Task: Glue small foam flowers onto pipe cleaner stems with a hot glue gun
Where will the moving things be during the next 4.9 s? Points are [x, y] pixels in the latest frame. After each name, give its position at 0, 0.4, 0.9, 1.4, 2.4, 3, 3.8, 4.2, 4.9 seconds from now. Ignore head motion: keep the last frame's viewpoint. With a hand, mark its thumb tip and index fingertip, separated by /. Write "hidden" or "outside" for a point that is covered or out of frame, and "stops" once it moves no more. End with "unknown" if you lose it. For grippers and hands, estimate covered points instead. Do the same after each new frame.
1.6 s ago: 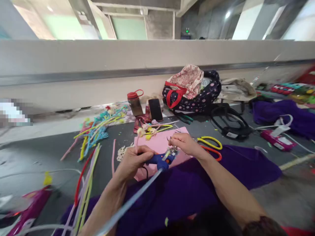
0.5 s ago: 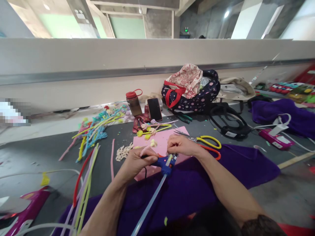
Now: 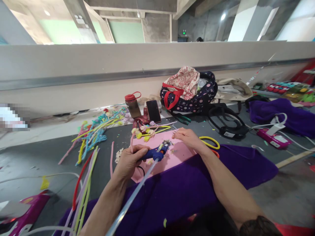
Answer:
blue hot glue gun: [157, 153] [153, 145] [150, 146] [150, 144] [150, 144] [154, 145] [150, 142] stops
pink pipe cleaner with pale yellow flower: [132, 140] [127, 137] [129, 137] [129, 138] [128, 138] [132, 139] [128, 139] [126, 139] [123, 138]
left hand: [148, 150]/[148, 150] [143, 145]/[144, 147] [144, 147]/[145, 148] [146, 145]/[145, 147] [145, 144]/[146, 147] [149, 146]/[150, 148] [145, 144]/[145, 146] [144, 144]/[144, 145] [142, 143]/[143, 145]
right hand: [175, 136]/[173, 139] [171, 138]/[173, 145] [168, 142]/[164, 137] [169, 143]/[167, 144] [171, 138]/[171, 141] [166, 141]/[168, 145] [164, 139]/[165, 144] [164, 144]/[162, 145] [177, 142]/[172, 140]

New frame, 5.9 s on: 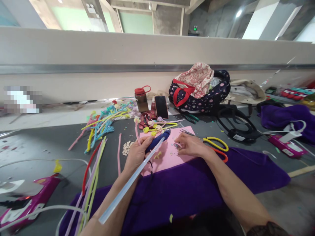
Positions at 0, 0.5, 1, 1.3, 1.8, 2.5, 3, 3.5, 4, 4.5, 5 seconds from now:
pink pipe cleaner with pale yellow flower: [137, 131] [136, 131] [135, 131] [134, 131] [134, 131] [134, 130] [132, 131] [131, 131] [131, 130] [137, 132] [138, 131]
left hand: [154, 138]/[155, 139] [152, 138]/[153, 140] [151, 137]/[153, 140] [150, 137]/[152, 140] [150, 137]/[152, 140] [150, 136]/[152, 139] [148, 135]/[149, 138] [147, 136]/[149, 138] [147, 135]/[149, 138] [153, 139]/[155, 141] [152, 139]/[153, 142]
right hand: [180, 151]/[176, 144] [172, 154]/[170, 154] [183, 146]/[182, 148] [182, 131]/[179, 131] [193, 137]/[192, 136] [181, 135]/[178, 137] [180, 141]/[177, 142] [172, 134]/[171, 136] [182, 128]/[179, 130] [188, 143]/[183, 141] [176, 129]/[173, 129]

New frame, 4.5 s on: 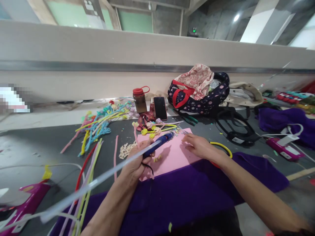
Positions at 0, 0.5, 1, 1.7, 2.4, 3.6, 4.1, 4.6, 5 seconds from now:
blue hot glue gun: [158, 143] [157, 141] [167, 149] [167, 151] [169, 153] [169, 167] [173, 169] [168, 160] [169, 157]
pink pipe cleaner with pale yellow flower: [135, 134] [136, 134] [139, 137] [140, 137] [141, 140] [141, 144] [147, 149] [139, 146] [138, 147]
left hand: [152, 142]/[154, 144] [151, 142]/[152, 145] [157, 147]/[158, 148] [157, 148]/[158, 150] [158, 151]/[159, 151] [158, 159]/[157, 161] [161, 164]/[161, 162] [155, 156]/[156, 157] [156, 154]/[157, 154]
right hand: [188, 147]/[183, 144] [177, 132]/[173, 132] [181, 133]/[177, 135] [182, 140]/[177, 139] [183, 140]/[180, 142] [183, 153]/[180, 157] [190, 133]/[185, 135] [181, 132]/[180, 134] [188, 133]/[182, 128]

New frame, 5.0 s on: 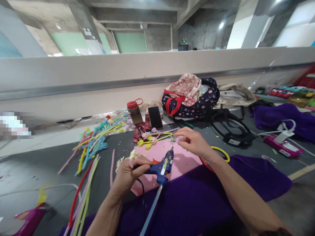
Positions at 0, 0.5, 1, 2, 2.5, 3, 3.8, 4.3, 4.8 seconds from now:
blue hot glue gun: [163, 168] [163, 167] [164, 168] [163, 165] [165, 171] [166, 174] [165, 166] [168, 169] [172, 174]
pink pipe cleaner with pale yellow flower: [131, 161] [136, 162] [146, 163] [148, 161] [157, 165] [164, 169] [150, 160] [155, 163] [170, 184]
left hand: [150, 166]/[151, 167] [152, 166]/[153, 167] [155, 167]/[156, 167] [155, 164]/[156, 166] [161, 167]/[162, 169] [162, 168]/[164, 169] [156, 164]/[158, 166] [161, 167]/[161, 169] [166, 178]/[171, 179]
right hand: [181, 142]/[174, 137] [178, 146]/[174, 148] [181, 141]/[179, 143] [180, 141]/[175, 140] [167, 159]/[165, 160] [166, 160]/[168, 159] [179, 143]/[175, 145] [180, 141]/[177, 142] [177, 159]/[174, 159]

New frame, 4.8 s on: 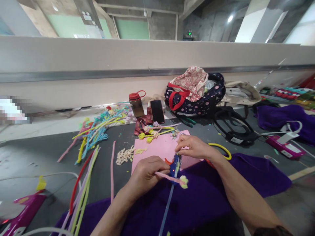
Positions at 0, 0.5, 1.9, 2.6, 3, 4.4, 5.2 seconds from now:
blue hot glue gun: [174, 168] [172, 165] [164, 155] [161, 155] [160, 154] [161, 157] [165, 157]
pink pipe cleaner with pale yellow flower: [172, 178] [167, 169] [137, 143] [135, 140] [135, 140] [135, 142] [143, 147]
left hand: [168, 171]/[172, 173] [165, 167]/[169, 168] [154, 151]/[154, 153] [151, 150]/[152, 153] [151, 149]/[152, 152] [152, 150]/[153, 153] [155, 155]/[156, 155]
right hand: [179, 154]/[175, 154] [175, 150]/[176, 152] [177, 143]/[174, 142] [183, 139]/[181, 141] [183, 139]/[180, 141] [174, 148]/[172, 151] [181, 140]/[179, 145]

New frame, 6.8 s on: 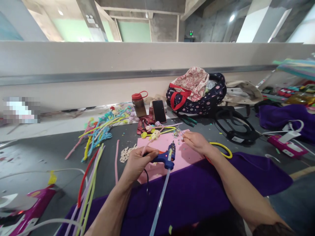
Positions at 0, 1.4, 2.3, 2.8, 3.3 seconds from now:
blue hot glue gun: [167, 157] [154, 148] [158, 149] [165, 150] [163, 145]
pink pipe cleaner with pale yellow flower: [147, 144] [130, 137] [134, 138] [145, 142] [144, 140]
left hand: [158, 153]/[158, 154] [145, 145]/[146, 146] [149, 146]/[150, 147] [157, 148]/[159, 148] [154, 147]/[156, 146]
right hand: [185, 139]/[184, 142] [167, 150]/[166, 151] [179, 137]/[174, 137] [178, 140]/[180, 148] [172, 143]/[168, 155]

